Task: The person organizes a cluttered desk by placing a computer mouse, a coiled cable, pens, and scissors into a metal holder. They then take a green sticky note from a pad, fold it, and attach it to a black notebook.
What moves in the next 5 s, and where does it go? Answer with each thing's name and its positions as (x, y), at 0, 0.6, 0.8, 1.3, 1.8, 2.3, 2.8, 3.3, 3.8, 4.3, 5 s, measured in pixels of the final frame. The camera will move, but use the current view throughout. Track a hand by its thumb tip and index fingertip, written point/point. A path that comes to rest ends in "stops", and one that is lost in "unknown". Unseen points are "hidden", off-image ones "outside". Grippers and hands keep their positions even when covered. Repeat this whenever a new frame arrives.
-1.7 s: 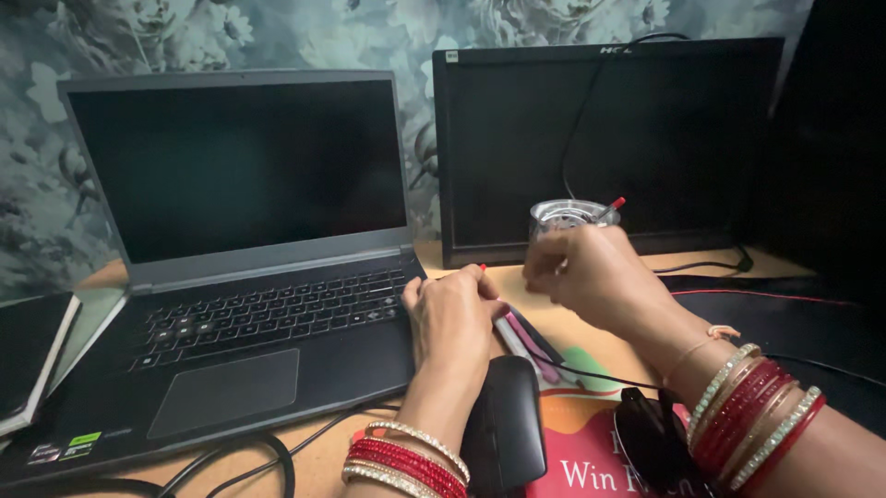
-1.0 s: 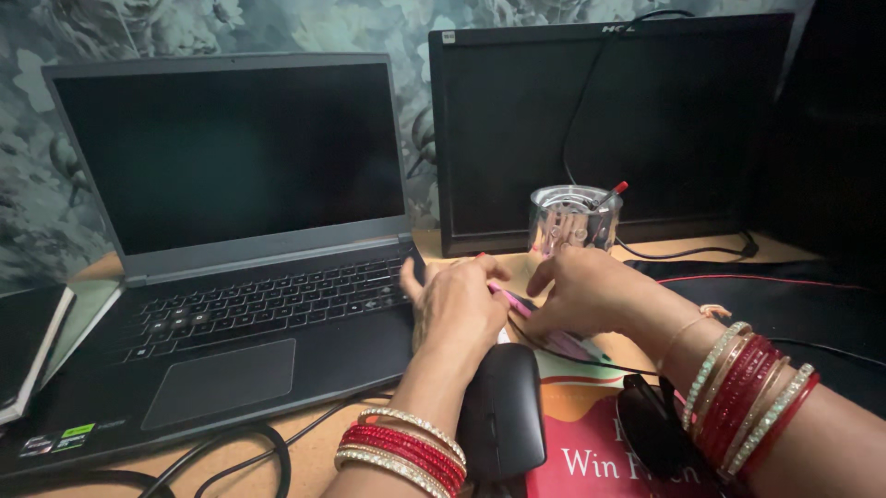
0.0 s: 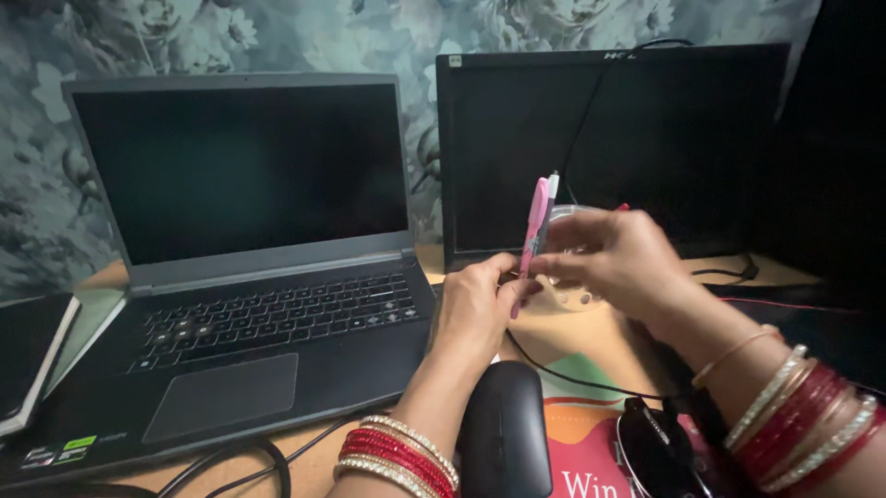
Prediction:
pink and grey pens: (537, 235) (575, 181) (647, 134) (612, 171) (566, 195) stops
white marker with blue cap: (505, 349) (505, 349) (505, 349) (505, 349) (505, 349) (501, 324) (484, 286) (521, 237) (618, 152) (568, 188) (549, 196)
red pen: (480, 272) (480, 272) (480, 272) (480, 272) (480, 272) (480, 272) hidden hidden hidden (485, 268) (501, 253)
left hand: (536, 280)/(529, 274) (539, 247)/(539, 231) (545, 247)/(543, 224) (517, 256)/(526, 228) (499, 293)/(471, 287) (503, 300)/(459, 301) (499, 272)/(481, 304) (526, 231)/(473, 218) (530, 236)/(520, 223) (475, 291)/(473, 296) (485, 218)/(472, 227)
right hand: (533, 264)/(546, 241) (553, 217)/(549, 218) (612, 169)/(613, 157) (591, 201)/(602, 191) (579, 211)/(585, 171) (547, 239)/(532, 218) (528, 270)/(500, 242) (522, 251)/(513, 226) (599, 199)/(611, 184) (581, 208)/(588, 205) (565, 212)/(555, 196)

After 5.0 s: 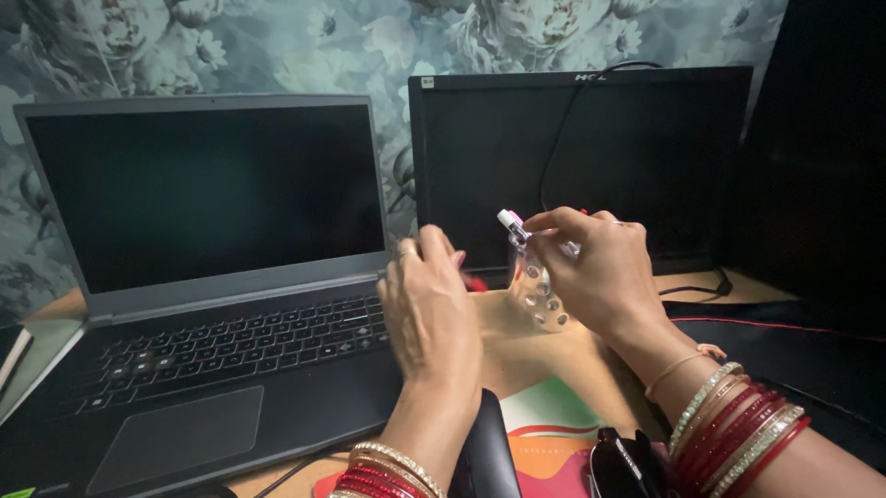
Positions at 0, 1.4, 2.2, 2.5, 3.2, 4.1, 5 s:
red pen: (471, 282) (601, 171) (480, 236) stops
perforated metal holder: (543, 285) (550, 278) (536, 274) (513, 284) (520, 294) (538, 298) (538, 298)
left hand: (456, 245)/(443, 253) (498, 236)/(524, 251) (475, 240)/(500, 247) (488, 259)/(468, 234) (497, 229)/(469, 222) (508, 228)/(474, 240) (544, 356)/(552, 348)
right hand: (536, 238)/(526, 221) (577, 191)/(587, 160) (602, 183)/(577, 234) (549, 231)/(553, 252) (537, 232)/(537, 216) (543, 223)/(541, 219) (589, 460)/(640, 442)

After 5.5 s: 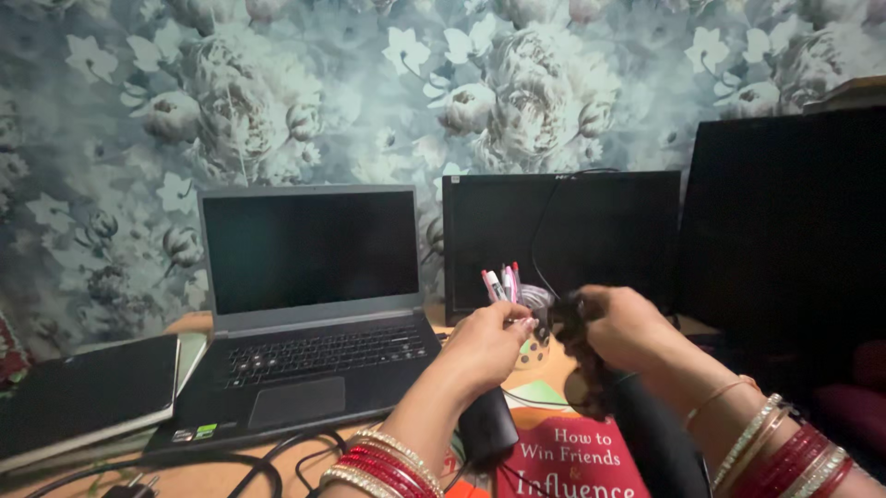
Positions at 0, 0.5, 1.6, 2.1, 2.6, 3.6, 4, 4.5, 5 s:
dark sunglasses: (581, 356) (557, 291) (552, 279) (546, 297) (547, 298) (539, 296) stops
orange-handled scissors: (468, 491) (468, 491) (468, 491) (468, 491) (468, 491) (468, 491) (468, 491) (468, 491) outside
left hand: (532, 323)/(525, 316) (562, 337)/(556, 315) (494, 236)/(518, 275) (533, 264)/(528, 286) (523, 274)/(516, 291) (485, 308)/(469, 307) (477, 379)/(470, 362) (465, 477)/(468, 446) outside/(442, 464)
right hand: (590, 334)/(562, 316) (575, 259)/(563, 256) (532, 279)/(550, 241) (543, 275)/(551, 258) (543, 283)/(556, 276) (508, 316)/(511, 308) (487, 375)/(497, 366) outside/(483, 475) outside/(477, 485)

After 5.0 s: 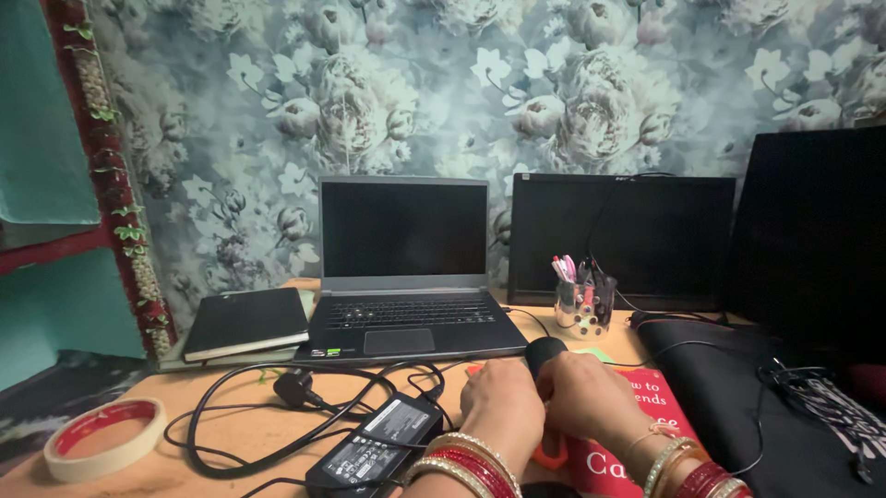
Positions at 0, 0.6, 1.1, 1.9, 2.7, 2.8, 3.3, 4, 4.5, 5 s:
perforated metal holder: (584, 308) (584, 308) (584, 308) (584, 308) (588, 303) (589, 303) (589, 291) (585, 277) stops
orange-handled scissors: (548, 450) (515, 349) (544, 230) (617, 211) (626, 235) (631, 241) (618, 241) (612, 236) stops
sticky note booklet: (478, 371) (478, 371) (478, 371) (478, 371) (478, 371) (478, 371) (478, 371) (478, 371) (478, 371) (588, 351)
left hand: (533, 411)/(515, 388) (525, 312)/(496, 301) (545, 167)/(526, 216) (583, 195)/(573, 221) (566, 257)/(557, 269) (565, 262)/(559, 271) (588, 272)/(574, 274) (563, 285)/(539, 282) (573, 326)/(553, 338) (555, 357)/(561, 338)
right hand: (550, 417)/(545, 399) (517, 362)/(517, 323) (531, 241)/(534, 242) (610, 221)/(620, 221) (618, 247)/(614, 262) (621, 251)/(616, 265) (611, 275)/(601, 281) (596, 276)/(618, 283) (580, 336)/(584, 321) (575, 357)/(585, 344)

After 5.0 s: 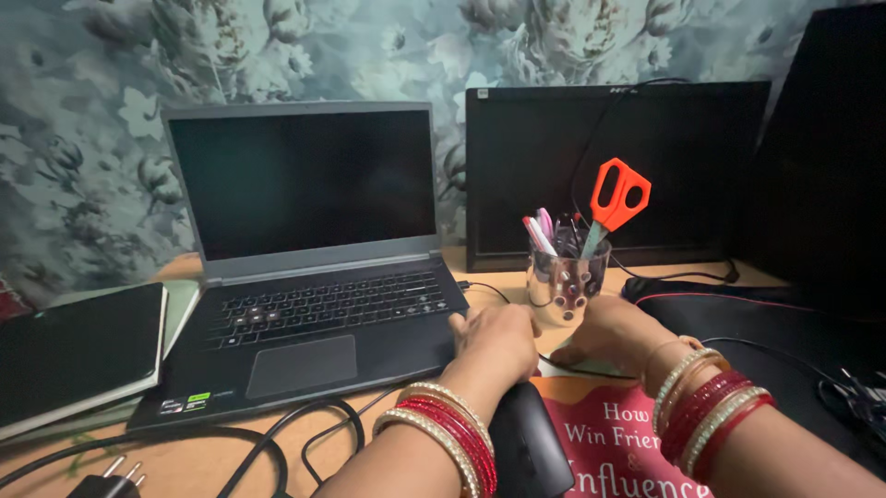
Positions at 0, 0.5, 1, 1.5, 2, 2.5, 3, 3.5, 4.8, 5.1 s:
sticky note booklet: (574, 367) (563, 337) (584, 252) (610, 258) (559, 243) (471, 276) (355, 283) (371, 300) (398, 291) (397, 290)
left hand: (528, 367)/(536, 335) (515, 355)/(501, 321) (505, 298)/(475, 273) (545, 248)/(528, 310) (524, 181)/(540, 264) (515, 253)/(453, 272) (394, 262)/(381, 268) (319, 297)/(361, 306) (376, 304)/(380, 293) (352, 277)/(385, 298)
right hand: (555, 360)/(567, 335) (561, 311)/(571, 290) (623, 188)/(653, 174) (666, 168)/(716, 158) (618, 200)/(647, 209) (515, 286)/(518, 253) (403, 277)/(390, 269) (429, 293)/(422, 289) (474, 306)/(465, 285) (452, 314)/(464, 281)

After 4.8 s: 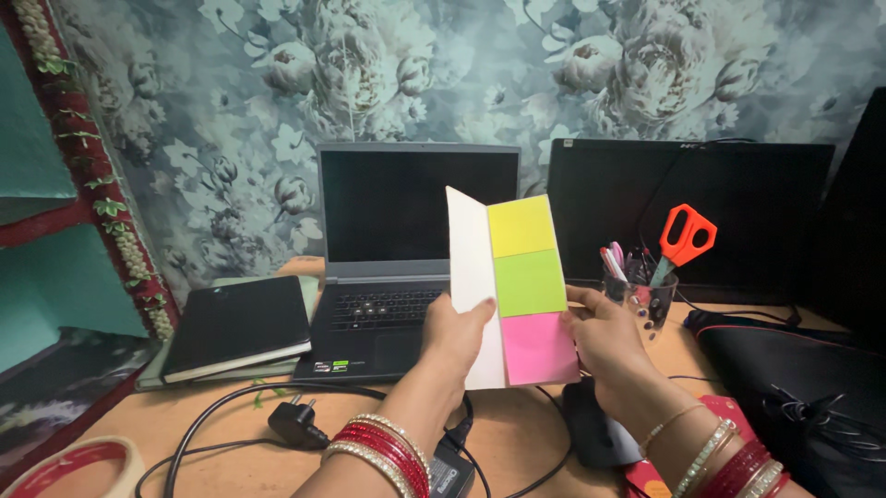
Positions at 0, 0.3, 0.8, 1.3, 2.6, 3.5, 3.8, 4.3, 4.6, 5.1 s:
sticky note booklet: (509, 292) (511, 291) (519, 282) (510, 290) (505, 314) (521, 315) (534, 329) (530, 331) (535, 339) (522, 374)
left hand: (494, 300)/(490, 293) (480, 278)/(492, 298) (462, 243)/(521, 272) (529, 266)/(514, 270) (512, 274)/(498, 286) (491, 293)/(517, 289) (504, 299)/(516, 283) (493, 285)/(519, 299) (491, 317)/(468, 279) (528, 324)/(508, 285)
right hand: (564, 311)/(554, 295) (548, 315)/(555, 291) (541, 289)/(543, 274) (535, 265)/(529, 272) (525, 286)/(511, 294) (561, 309)/(554, 282) (557, 300)/(564, 291) (589, 290)/(560, 316) (573, 314)/(602, 267) (549, 327)/(536, 306)

